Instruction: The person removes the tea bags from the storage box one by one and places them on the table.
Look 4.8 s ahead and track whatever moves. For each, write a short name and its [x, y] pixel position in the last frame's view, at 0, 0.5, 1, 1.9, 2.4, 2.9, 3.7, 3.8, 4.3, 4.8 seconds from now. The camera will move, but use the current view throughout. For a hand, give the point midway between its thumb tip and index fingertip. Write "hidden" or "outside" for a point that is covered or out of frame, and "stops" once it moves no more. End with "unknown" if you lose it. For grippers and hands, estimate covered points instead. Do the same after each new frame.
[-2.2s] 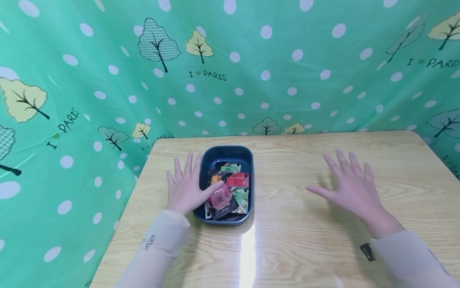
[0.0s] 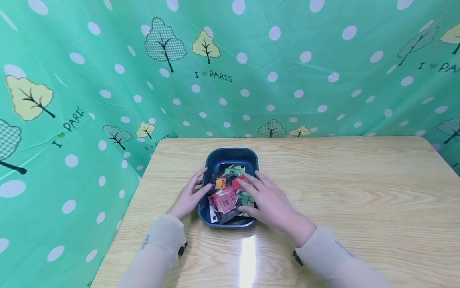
pink and black tea bag: [226, 203] [226, 203] [226, 204] [228, 196] [265, 172] [288, 178] [284, 181] stops
right hand: [236, 195] [229, 200] [228, 203] [232, 194] [273, 176] [291, 184] [285, 191] stops

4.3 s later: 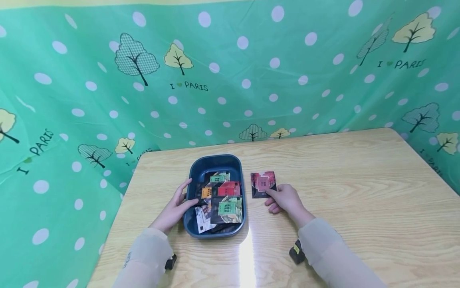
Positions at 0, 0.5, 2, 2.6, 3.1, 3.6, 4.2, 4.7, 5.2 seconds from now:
green and black tea bag: [226, 210] [226, 210] [226, 210] [226, 210] [226, 210] [225, 209] [222, 212] [228, 198] [265, 175]
right hand: [266, 194] [266, 194] [267, 195] [258, 187] [226, 202] [227, 208] [222, 207] [231, 196] [272, 175]

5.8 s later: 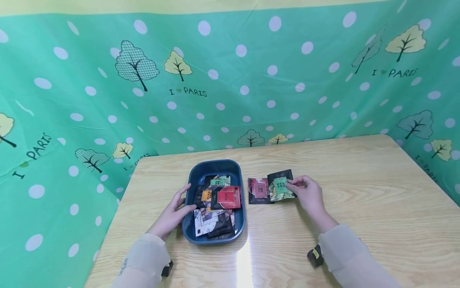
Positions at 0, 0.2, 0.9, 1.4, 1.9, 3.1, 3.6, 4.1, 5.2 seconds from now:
right hand: [287, 185] [287, 186] [287, 189] [286, 190] [286, 180] [212, 219] [204, 227] stops

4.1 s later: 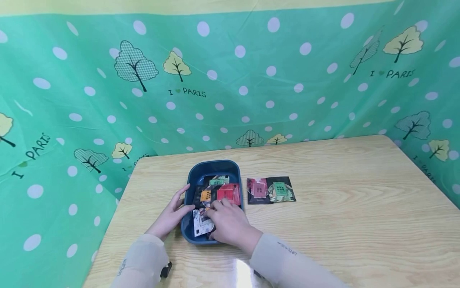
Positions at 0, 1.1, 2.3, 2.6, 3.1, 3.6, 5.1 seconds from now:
white and black tea bag: [203, 222] [201, 219] [201, 223] [201, 224] [204, 227] [212, 221] [283, 180]
right hand: [204, 228] [202, 226] [200, 228] [202, 230] [205, 228] [215, 226] [289, 190]

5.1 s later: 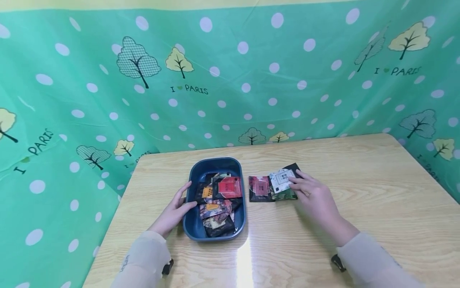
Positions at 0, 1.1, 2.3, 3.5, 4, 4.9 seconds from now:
white and black tea bag: [285, 178] [304, 179] [305, 185] [304, 180] [307, 185] [307, 185]
right hand: [291, 188] [310, 189] [312, 199] [294, 189] [269, 195] [222, 220]

